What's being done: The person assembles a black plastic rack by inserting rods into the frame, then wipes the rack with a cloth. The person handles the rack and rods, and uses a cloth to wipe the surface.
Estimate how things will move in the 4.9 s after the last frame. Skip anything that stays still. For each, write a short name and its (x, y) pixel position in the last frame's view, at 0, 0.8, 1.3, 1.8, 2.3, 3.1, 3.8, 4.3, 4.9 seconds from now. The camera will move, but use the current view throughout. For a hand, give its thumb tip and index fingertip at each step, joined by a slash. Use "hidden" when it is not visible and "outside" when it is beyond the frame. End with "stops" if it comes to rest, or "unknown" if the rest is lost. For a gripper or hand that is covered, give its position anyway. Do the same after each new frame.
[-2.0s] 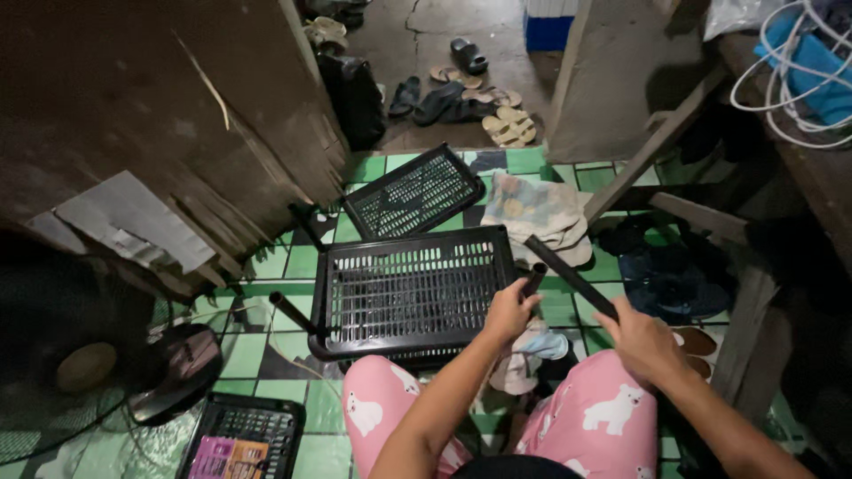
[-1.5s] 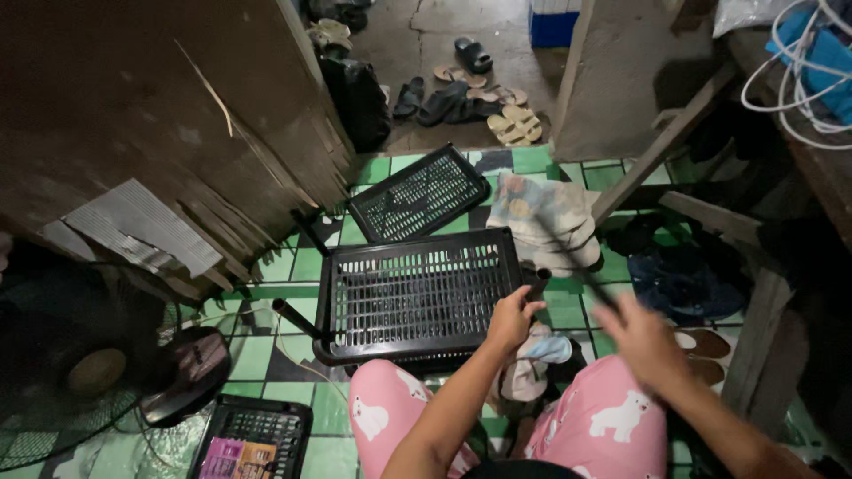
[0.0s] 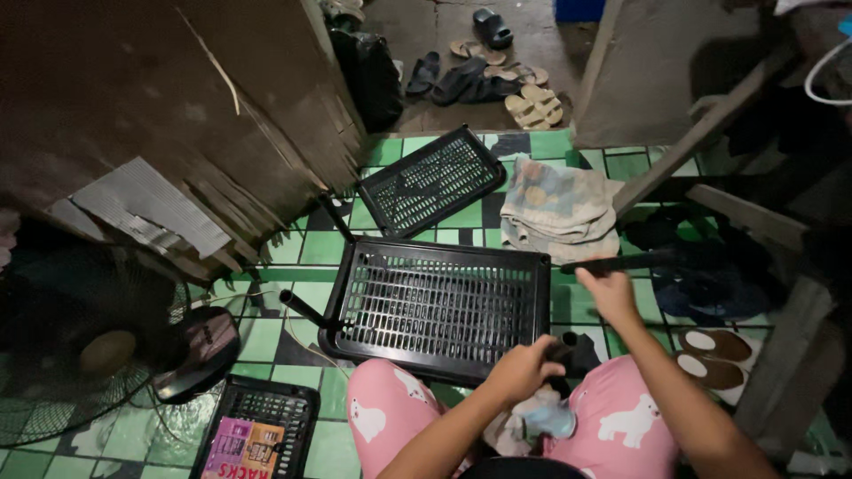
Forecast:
black rod: (623, 262) (563, 239) (553, 240) stops
black rod: hidden hidden hidden hidden hidden (375, 404) (613, 217) (584, 232) (655, 191)
multicolored patchwork cloth: (535, 419) (456, 351) (433, 340) (441, 330) stops
left hand: (562, 369)/(556, 345) (424, 289)/(423, 282) (388, 357)/(380, 344) outside/(340, 472) outside (356, 384)/(325, 351) (535, 331)/(540, 295) (561, 358)/(559, 333) (562, 363)/(560, 335)
right hand: (578, 270)/(583, 262) (545, 261)/(559, 251) (577, 253)/(581, 244) (453, 397)/(445, 362) (452, 396)/(442, 359) (446, 366)/(442, 320) (619, 274)/(641, 259) (604, 259)/(630, 249) (615, 257)/(632, 250)

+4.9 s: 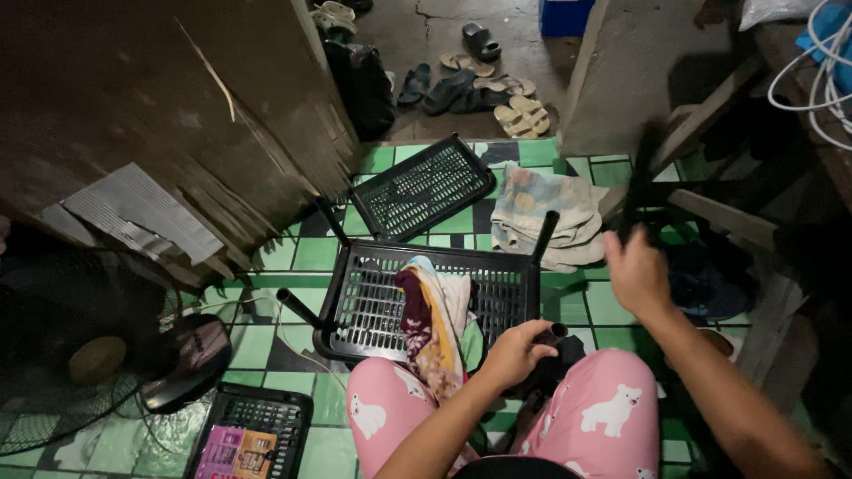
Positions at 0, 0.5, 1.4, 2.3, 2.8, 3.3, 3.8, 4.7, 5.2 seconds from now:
black rod: (639, 186) (574, 234) (494, 306) hidden hidden hidden hidden hidden hidden
multicolored patchwork cloth: (437, 322) (437, 322) (437, 321) (559, 281) (517, 232) (496, 256) (485, 250) (503, 304) (467, 284)
left hand: (554, 353)/(551, 327) (555, 352)/(550, 326) (436, 336)/(426, 329) (447, 320)/(447, 296) (425, 221)/(417, 199) (531, 260)/(529, 259) (545, 226)/(546, 237) (577, 350)/(568, 323) (488, 308)/(479, 301)
right hand: (603, 251)/(619, 244) (587, 269)/(608, 273) (487, 339)/(509, 336) (700, 318)/(673, 276) (720, 194)/(693, 185) (576, 247)/(581, 234) (553, 237)/(542, 229) (581, 337)/(579, 323) (538, 304)/(546, 272)

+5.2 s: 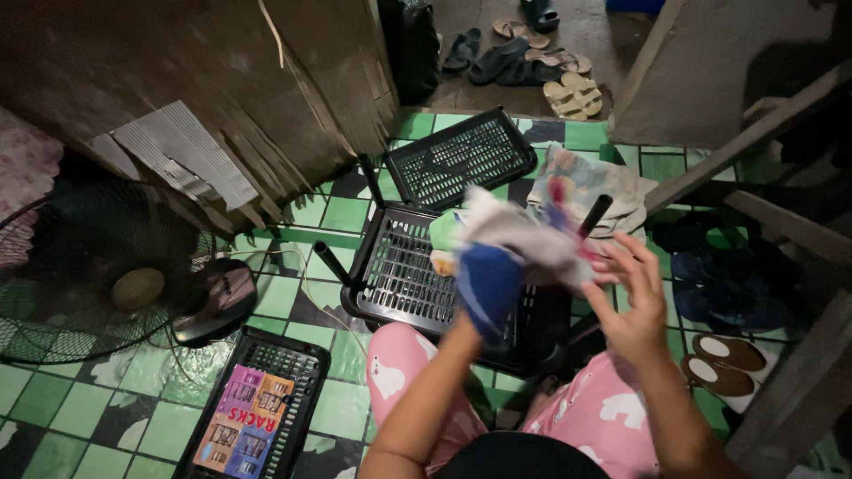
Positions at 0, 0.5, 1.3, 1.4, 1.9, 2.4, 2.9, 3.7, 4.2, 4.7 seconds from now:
black plastic rack with corner posts: (459, 286) (459, 286) (472, 269) (468, 273) (468, 270) (468, 270) (468, 270) (434, 262) stops
black rod: (594, 217) (594, 217) (593, 196) (591, 198) (584, 196) (584, 196) (584, 196) (529, 172) (523, 170) (519, 166)
multicolored patchwork cloth: (506, 255) (418, 259) (466, 274) (464, 287) (452, 272) (460, 283) (458, 254) (427, 261) (384, 281) (413, 277)
left hand: (526, 283)/(516, 274) (443, 263)/(417, 233) (481, 293)/(481, 272) (476, 287)/(476, 269) (423, 257)/(384, 228) (452, 289)/(445, 280) (362, 291)/(331, 286) (326, 305)/(320, 291) stops
right hand: (584, 285)/(600, 252) (566, 331)/(613, 305) (563, 321)/(574, 294) (559, 320)/(579, 298) (526, 318)/(542, 290) (484, 309)/(492, 279) (446, 295)/(462, 254) (441, 295)/(436, 273) (411, 304)/(398, 289) (501, 282)/(507, 276)

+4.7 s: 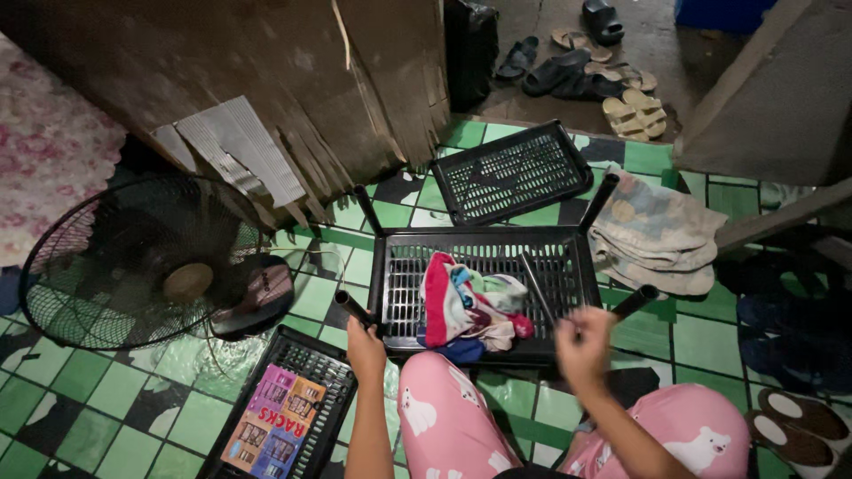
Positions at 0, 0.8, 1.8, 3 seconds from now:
black plastic rack with corner posts: (485, 293) (458, 276) (454, 281) (457, 285)
black rod: (598, 202) (543, 164) (546, 171) (555, 170)
black rod: (539, 291) (516, 265) (506, 265) (513, 267)
multicolored patchwork cloth: (469, 309) (450, 291) (441, 303) (443, 308)
plain black slotted tray: (511, 173) (511, 173) (511, 173) (575, 167)
left hand: (372, 328)/(365, 314) (362, 334)/(346, 324) (361, 335)/(335, 326) (355, 339)/(326, 317)
right hand: (565, 325)/(573, 319) (566, 291)/(578, 267) (562, 239)/(559, 224) (574, 203)/(571, 199)

